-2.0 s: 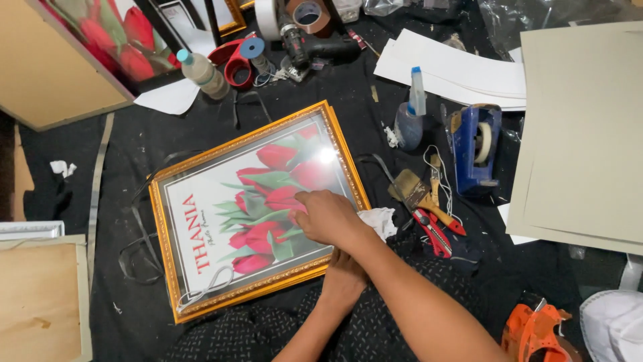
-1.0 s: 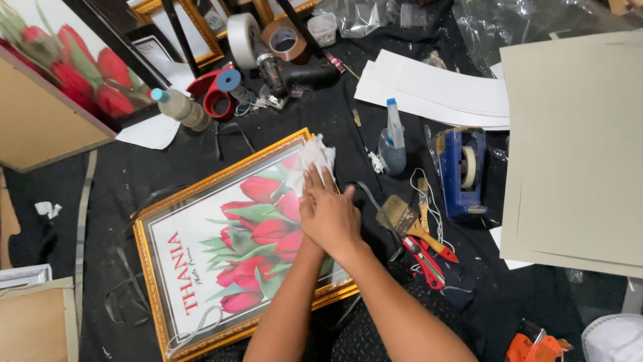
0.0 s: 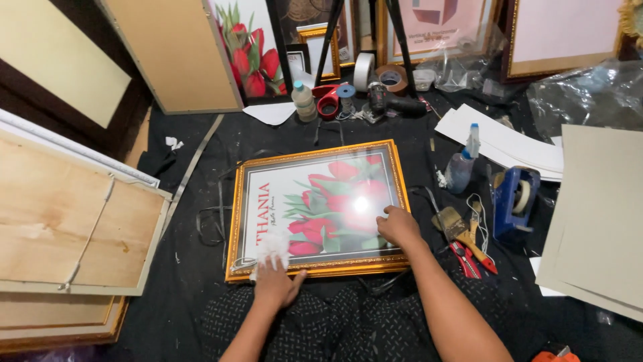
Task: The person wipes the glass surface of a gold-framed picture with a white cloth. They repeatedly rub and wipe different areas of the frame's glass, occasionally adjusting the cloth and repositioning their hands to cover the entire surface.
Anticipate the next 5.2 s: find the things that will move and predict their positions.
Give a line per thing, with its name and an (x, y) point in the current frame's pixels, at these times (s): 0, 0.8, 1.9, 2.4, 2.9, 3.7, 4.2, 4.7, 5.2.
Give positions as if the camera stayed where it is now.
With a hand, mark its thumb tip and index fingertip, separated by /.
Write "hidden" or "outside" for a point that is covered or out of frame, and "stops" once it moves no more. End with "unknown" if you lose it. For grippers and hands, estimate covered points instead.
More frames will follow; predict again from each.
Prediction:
white wiping cloth: (272, 249) (235, 232) (233, 226) (232, 227) (234, 227) (233, 226) (238, 184) (240, 162) (313, 156)
left hand: (306, 271)/(276, 256) (257, 234)/(231, 240) (257, 234)/(228, 236) (261, 230)/(237, 234) (264, 232)/(242, 230) (269, 235)/(240, 228) (275, 196)/(246, 189) (278, 165)/(253, 163) (360, 167)/(336, 153)
right hand: (378, 217)/(385, 210) (389, 207)/(411, 204) (388, 206)/(412, 209) (390, 208)/(410, 213) (389, 208)/(410, 213) (390, 211)/(412, 214) (390, 207)/(412, 213) (390, 201)/(411, 210) (388, 201)/(410, 207)

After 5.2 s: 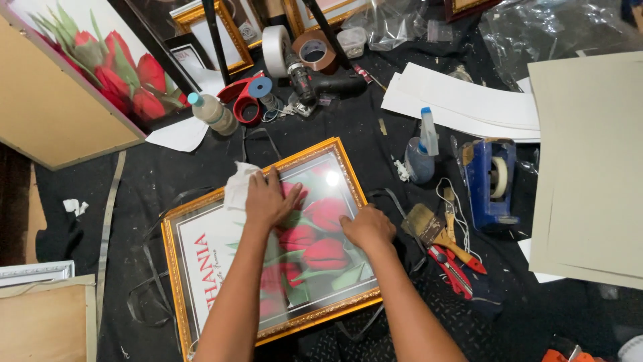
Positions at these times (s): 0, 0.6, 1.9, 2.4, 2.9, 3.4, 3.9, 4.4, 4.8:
white wiping cloth: (240, 185) (309, 151) (380, 269) (362, 269) (353, 161) (345, 159) (371, 270) (298, 294) (186, 335)
gold-framed tulip picture: (271, 246) (270, 246) (276, 265) (273, 270) (284, 250) (284, 250) (270, 259) (270, 251) (272, 254)
left hand: (301, 183)/(270, 169) (361, 162)/(341, 145) (411, 308)/(398, 270) (408, 300)/(402, 269) (385, 184)/(356, 166) (371, 188)/(349, 168) (417, 297)/(407, 268) (323, 330)/(299, 301) (231, 321)/(201, 329)
right hand: (344, 217)/(372, 211) (345, 214)/(371, 208) (383, 209)/(378, 189) (361, 215)/(360, 197) (322, 219)/(344, 200) (333, 202)/(355, 183) (343, 203)/(362, 203) (337, 239)/(357, 224) (345, 240)/(365, 218)

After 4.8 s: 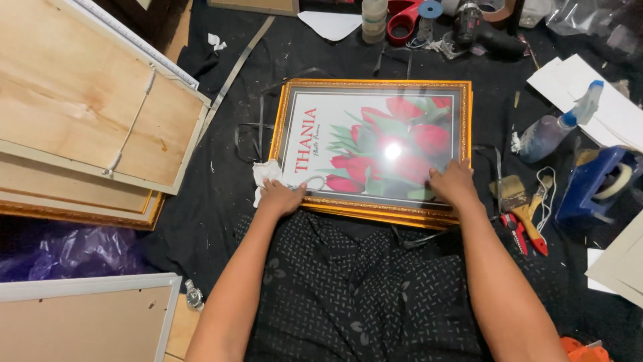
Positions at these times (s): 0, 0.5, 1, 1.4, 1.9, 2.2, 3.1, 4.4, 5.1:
white wiping cloth: (266, 177) (267, 171) (268, 173) (272, 179) (274, 170) (284, 149) (295, 88) (434, 191) (427, 123)
gold-framed tulip picture: (373, 147) (371, 146) (372, 150) (374, 153) (376, 150) (379, 150) (384, 145) (395, 144) (382, 146)
left hand: (306, 185)/(273, 182) (284, 167)/(268, 177) (298, 175)/(272, 178) (296, 185)/(267, 182) (300, 179)/(269, 170) (305, 162)/(279, 152) (324, 96)/(300, 90) (436, 227)/(439, 202) (435, 161)/(427, 136)
right hand: (432, 170)/(454, 165) (445, 166)/(471, 165) (442, 172)/(474, 176) (442, 170)/(466, 175) (443, 169)/(466, 174) (447, 169)/(465, 178) (447, 165)/(457, 176) (479, 149)/(472, 149) (464, 144)/(460, 146)

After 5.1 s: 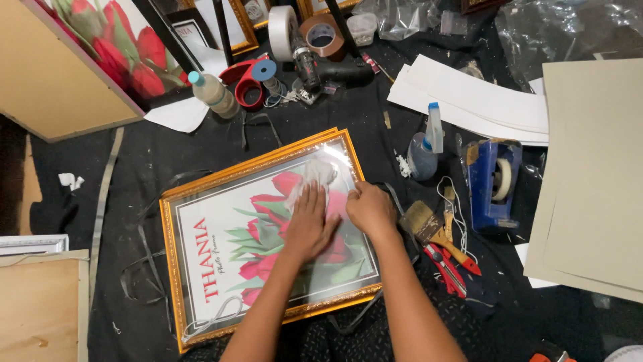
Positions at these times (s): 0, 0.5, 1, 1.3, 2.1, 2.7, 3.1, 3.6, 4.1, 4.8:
white wiping cloth: (313, 179) (318, 278) (311, 256) (297, 189) (297, 245) (295, 266) (273, 180) (280, 200) (294, 294) (258, 187)
left hand: (338, 216)/(322, 189) (343, 322)/(331, 285) (336, 291)/(324, 260) (314, 229)/(304, 196) (328, 280)/(309, 249) (323, 297)/(305, 271) (306, 209)/(282, 190) (316, 233)/(289, 209) (336, 328)/(307, 295) (293, 210)/(265, 196)
right hand: (354, 192)/(356, 187) (346, 205)/(351, 195) (330, 217)/(334, 208) (317, 224)/(323, 208) (319, 226)/(321, 207) (320, 231)/(323, 216) (317, 227)/(321, 213) (319, 224)/(321, 208) (322, 237)/(322, 220) (319, 238)/(321, 225)

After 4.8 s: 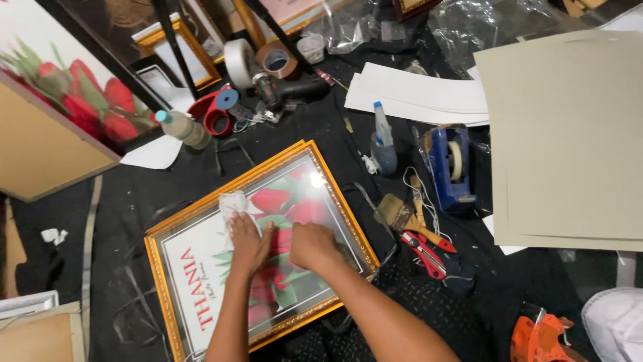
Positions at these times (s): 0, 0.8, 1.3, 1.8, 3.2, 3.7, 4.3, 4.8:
white wiping cloth: (235, 208) (264, 270) (273, 318) (261, 258) (284, 293) (258, 286) (248, 301) (179, 340)
left hand: (272, 224)/(244, 216) (305, 299)/(274, 275) (243, 316)/(246, 302) (159, 306)/(160, 307) (304, 350)/(293, 300) (291, 318)/(272, 290) (301, 317)/(259, 300) (235, 306)/(195, 327)
right hand: (297, 245)/(300, 234) (298, 243)/(297, 229) (266, 335)/(256, 313) (248, 283)/(247, 252) (331, 249)/(332, 224) (342, 245)/(360, 228) (334, 231)/(345, 204) (313, 240)/(329, 205)

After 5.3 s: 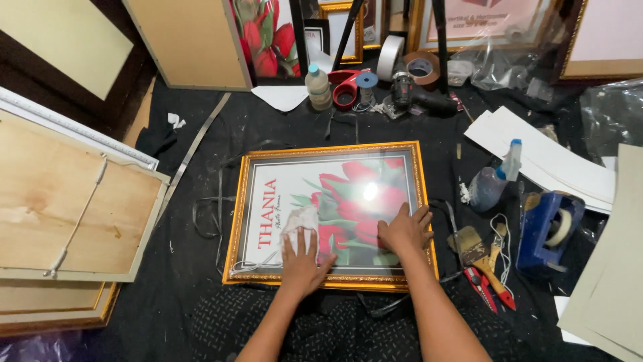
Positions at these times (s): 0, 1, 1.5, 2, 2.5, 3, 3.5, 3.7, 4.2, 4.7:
white wiping cloth: (299, 226) (266, 190) (264, 154) (405, 149) (407, 209) (380, 271) (262, 250) (240, 245) (240, 215) (244, 160)
left hand: (335, 254)/(311, 231) (295, 199)/(273, 190) (294, 157)/(265, 156) (424, 168)/(411, 150) (422, 240)/(423, 223) (383, 301)/(388, 280) (292, 266)/(264, 253) (274, 253)/(246, 246) (264, 231)/(245, 220) (266, 174)/(247, 166)
right hand: (382, 223)/(407, 205) (373, 220)/(405, 202) (373, 216)/(403, 206) (404, 211)/(424, 196) (429, 194)/(441, 194) (416, 202)/(425, 201) (388, 226)/(408, 215) (393, 229)/(413, 218) (402, 215)/(425, 206) (408, 202)/(430, 203)

